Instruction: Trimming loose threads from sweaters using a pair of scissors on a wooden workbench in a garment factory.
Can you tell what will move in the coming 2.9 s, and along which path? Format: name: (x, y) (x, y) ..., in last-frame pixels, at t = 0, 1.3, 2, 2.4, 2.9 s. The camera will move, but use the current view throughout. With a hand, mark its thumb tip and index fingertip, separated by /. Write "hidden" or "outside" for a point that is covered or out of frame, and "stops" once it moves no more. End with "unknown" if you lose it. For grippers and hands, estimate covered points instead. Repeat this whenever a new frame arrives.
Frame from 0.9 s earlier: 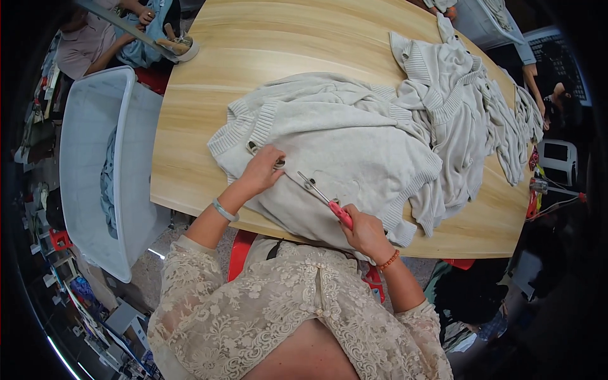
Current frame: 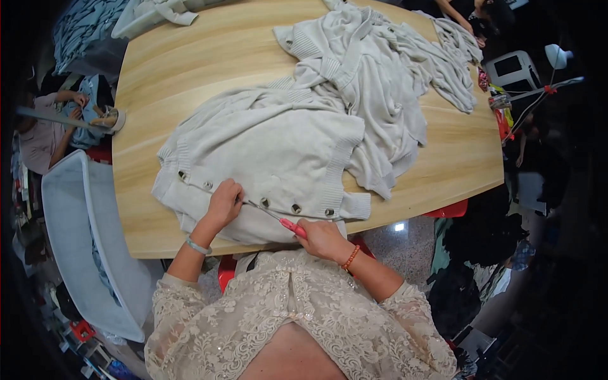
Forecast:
red-handled scissors: (283, 222) (353, 237) (375, 132) (349, 83) (426, 192)
light grey knit cardigan: (371, 93) (371, 93) (371, 93) (366, 75) (393, 89)
left hand: (239, 202)/(240, 195) (320, 219)/(320, 206) (299, 177)/(296, 155) (294, 179)/(291, 155) (358, 134)/(358, 105)
right hand: (297, 236)/(302, 230) (359, 250)/(362, 244) (369, 147)/(376, 151) (345, 99)/(352, 97) (417, 215)/(420, 198)

